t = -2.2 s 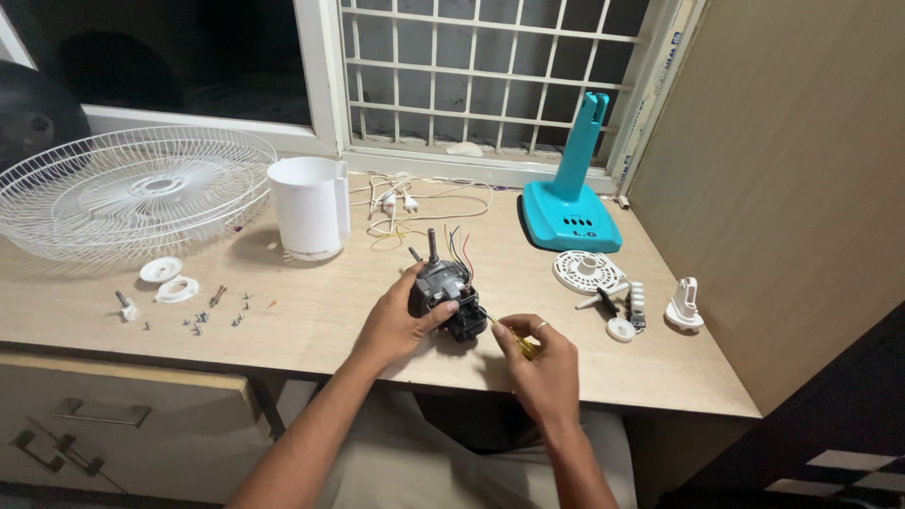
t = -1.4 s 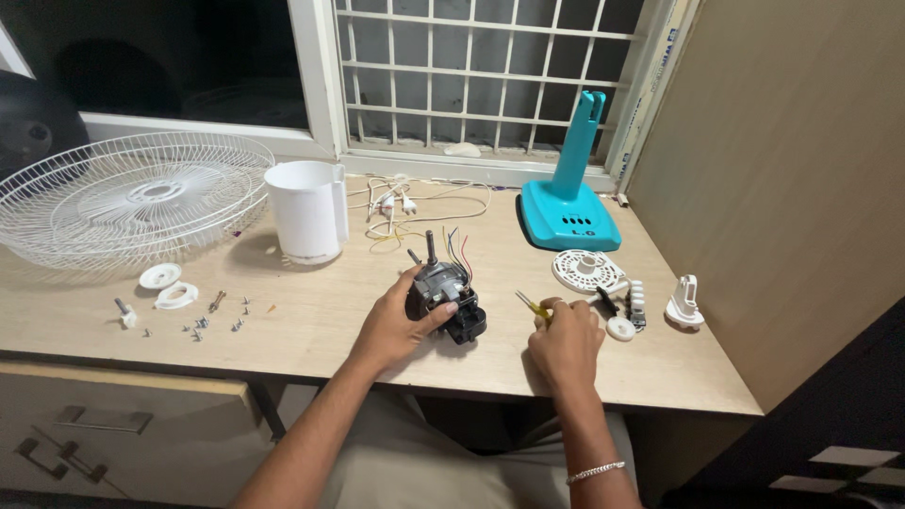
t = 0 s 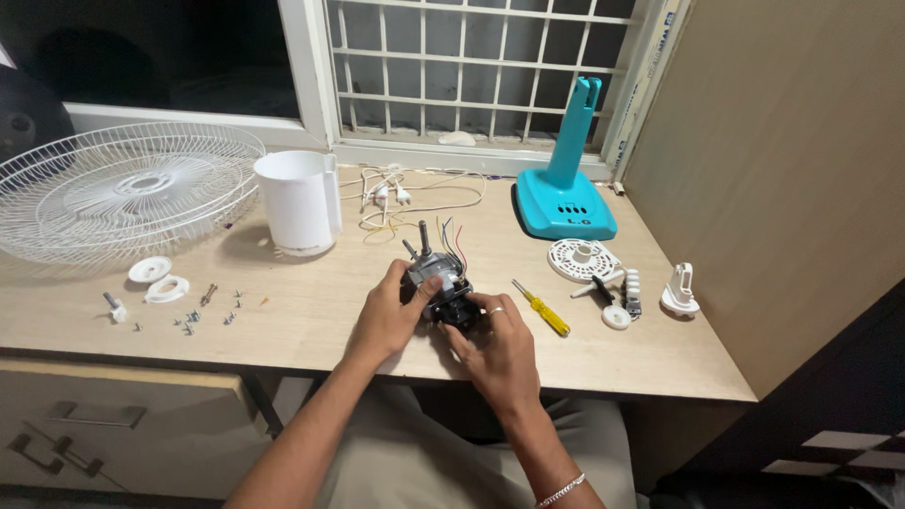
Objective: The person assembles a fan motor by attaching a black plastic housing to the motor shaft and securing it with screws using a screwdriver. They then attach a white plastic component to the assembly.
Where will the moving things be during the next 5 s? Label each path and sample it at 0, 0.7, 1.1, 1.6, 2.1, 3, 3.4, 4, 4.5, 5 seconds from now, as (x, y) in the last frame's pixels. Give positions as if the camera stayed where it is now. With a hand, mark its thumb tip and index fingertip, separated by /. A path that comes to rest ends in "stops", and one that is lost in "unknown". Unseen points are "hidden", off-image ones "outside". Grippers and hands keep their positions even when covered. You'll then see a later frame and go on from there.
left hand: (441, 277)/(418, 280) (430, 277)/(411, 270) (418, 268)/(412, 268) (416, 268)/(415, 269) (425, 271)/(414, 278) (426, 284)/(409, 300) (431, 284)/(412, 297) (441, 291)/(421, 290) (444, 328)/(428, 284) (427, 320)/(443, 265)
right hand: (447, 329)/(470, 296) (441, 339)/(458, 304) (442, 342)/(443, 314) (456, 346)/(437, 319) (452, 343)/(441, 316) (479, 314)/(475, 301) (466, 316)/(476, 297) (467, 318)/(484, 291) (462, 327)/(484, 286) (481, 297)/(489, 292)

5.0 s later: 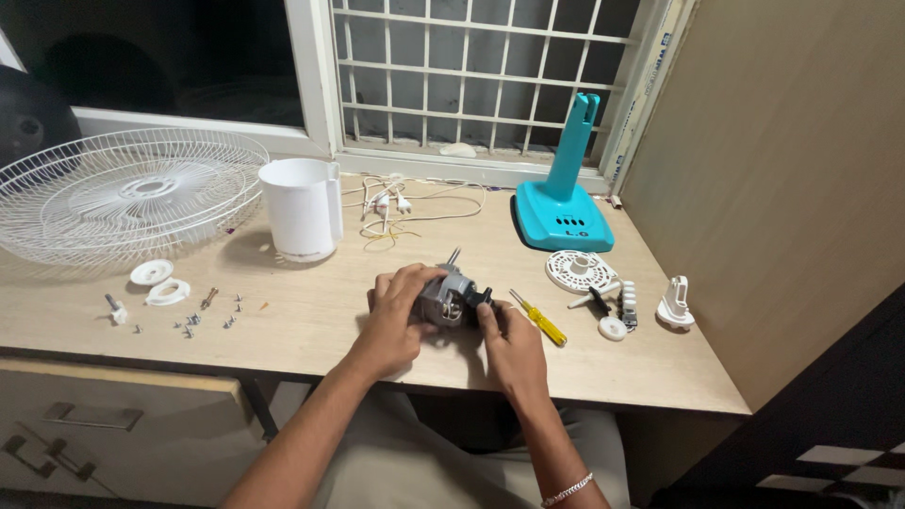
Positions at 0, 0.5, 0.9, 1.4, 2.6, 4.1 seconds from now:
fan motor with black housing: (447, 300) (448, 298) (445, 293) (436, 288) stops
black cover plate with white pin: (597, 298) (597, 298) (597, 298) (600, 298) (489, 301) (507, 298)
left hand: (428, 329)/(444, 275) (438, 328)/(441, 266) (438, 325)/(434, 269) (428, 322)/(425, 263) (465, 333)/(462, 307) (445, 320)/(444, 300)
right hand: (481, 306)/(488, 302) (488, 291)/(487, 310) (499, 281)/(494, 281) (597, 315)/(597, 297) (500, 310)/(496, 298) (502, 310)/(525, 281)

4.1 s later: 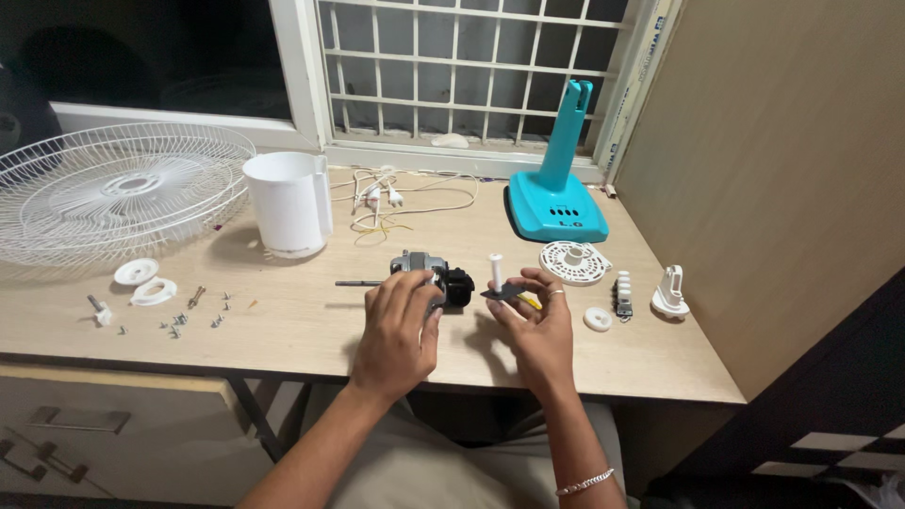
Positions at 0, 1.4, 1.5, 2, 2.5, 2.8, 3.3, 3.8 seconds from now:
black cover plate with white pin: (501, 291) (485, 290) (485, 289) (495, 293) (489, 306) (485, 319) (470, 306) (464, 308)
left hand: (437, 315)/(436, 294) (444, 321)/(442, 297) (444, 321)/(442, 297) (444, 321)/(441, 299) (464, 324)/(464, 298) (466, 325)/(462, 314) (452, 314)/(448, 309) (431, 307)/(414, 251)
right hand: (496, 304)/(519, 273) (496, 306)/(503, 270) (498, 305)/(503, 271) (507, 299)/(502, 282) (487, 322)/(499, 282) (484, 324)/(491, 288) (466, 348)/(472, 293) (462, 347)/(471, 292)

